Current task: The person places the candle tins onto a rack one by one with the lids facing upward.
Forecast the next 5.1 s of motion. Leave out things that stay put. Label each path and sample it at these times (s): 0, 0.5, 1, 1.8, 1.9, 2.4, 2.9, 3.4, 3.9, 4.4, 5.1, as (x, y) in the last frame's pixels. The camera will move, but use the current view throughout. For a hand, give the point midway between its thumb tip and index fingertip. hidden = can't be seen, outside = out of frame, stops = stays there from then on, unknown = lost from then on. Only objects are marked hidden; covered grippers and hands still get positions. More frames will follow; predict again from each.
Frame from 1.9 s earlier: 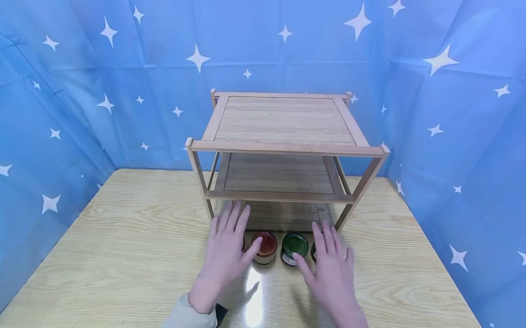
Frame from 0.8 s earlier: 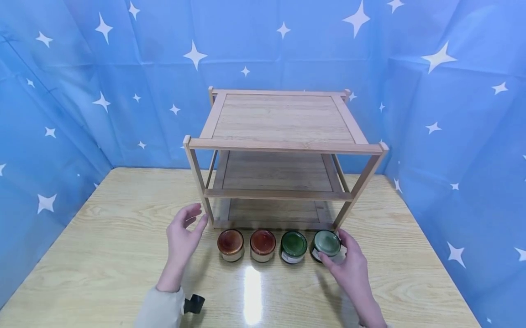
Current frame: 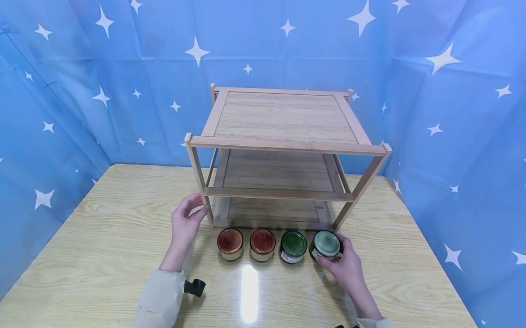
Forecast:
green candle jar with pale base: (325, 246) (325, 245) (328, 244) (338, 234) (339, 232) (344, 222) (346, 217) (337, 211) (323, 206) (301, 203) (272, 198)
right hand: (333, 247) (332, 247) (333, 246) (342, 237) (343, 234) (346, 224) (349, 220) (339, 213) (325, 209) (307, 206) (280, 201)

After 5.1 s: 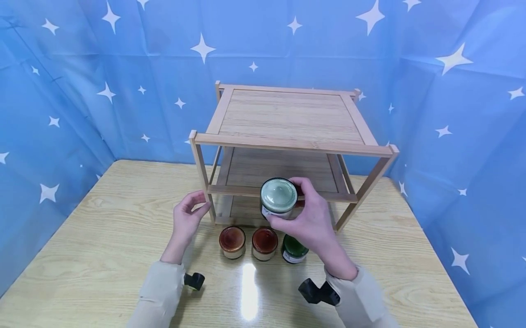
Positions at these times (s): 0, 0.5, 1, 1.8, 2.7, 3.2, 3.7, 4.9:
green candle jar with pale base: (279, 199) (253, 195) (240, 185) (241, 150) (250, 97) (252, 92) (250, 96) (249, 99)
right hand: (284, 201) (258, 198) (246, 186) (245, 150) (254, 95) (256, 92) (257, 97) (251, 98)

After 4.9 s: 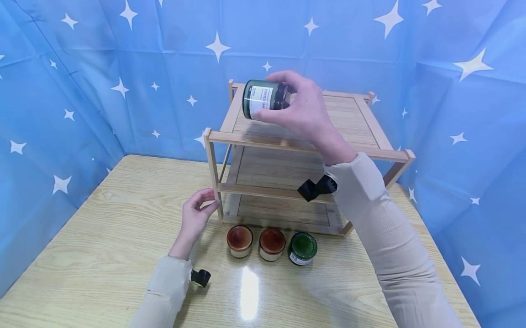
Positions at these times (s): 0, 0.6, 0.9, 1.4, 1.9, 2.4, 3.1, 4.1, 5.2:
green candle jar with pale base: (265, 99) (265, 99) (263, 102) (259, 108) (256, 110) stops
right hand: (268, 98) (271, 95) (270, 97) (260, 100) (256, 103) (255, 105) (259, 101) (266, 102) (308, 127)

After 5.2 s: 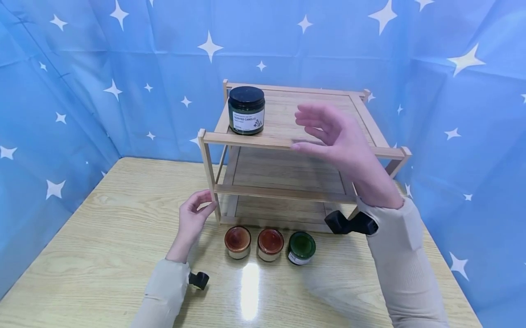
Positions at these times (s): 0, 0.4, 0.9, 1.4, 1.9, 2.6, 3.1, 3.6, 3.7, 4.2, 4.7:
dark green candle jar: (301, 248) (301, 248) (301, 248) (301, 248) (301, 248) (301, 248) (301, 248) (301, 247) (301, 247) (302, 248) (308, 235)
right hand: (302, 127) (308, 144) (316, 164) (319, 194) (314, 219) (316, 237) (312, 247) (308, 250) (308, 251) (308, 250) (315, 236)

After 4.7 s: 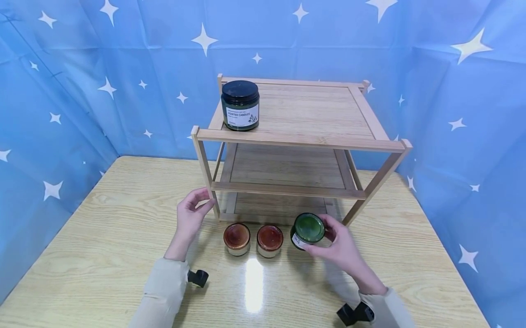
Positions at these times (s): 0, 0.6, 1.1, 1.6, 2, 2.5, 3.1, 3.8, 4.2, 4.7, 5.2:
dark green candle jar: (307, 231) (309, 213) (307, 195) (306, 171) (309, 146) (311, 119) (305, 97) stops
right hand: (314, 232) (315, 214) (314, 196) (313, 172) (315, 146) (316, 117) (310, 95) (305, 90) (309, 92) (308, 91) (313, 82)

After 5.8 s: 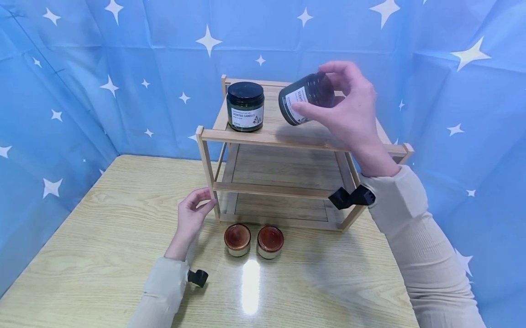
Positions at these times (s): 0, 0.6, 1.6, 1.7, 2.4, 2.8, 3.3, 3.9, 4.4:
dark green candle jar: (306, 98) (300, 104) (291, 109) stops
right hand: (313, 88) (300, 92) (290, 99) (289, 100) (288, 101) (295, 98) (310, 109) (312, 150) (308, 168)

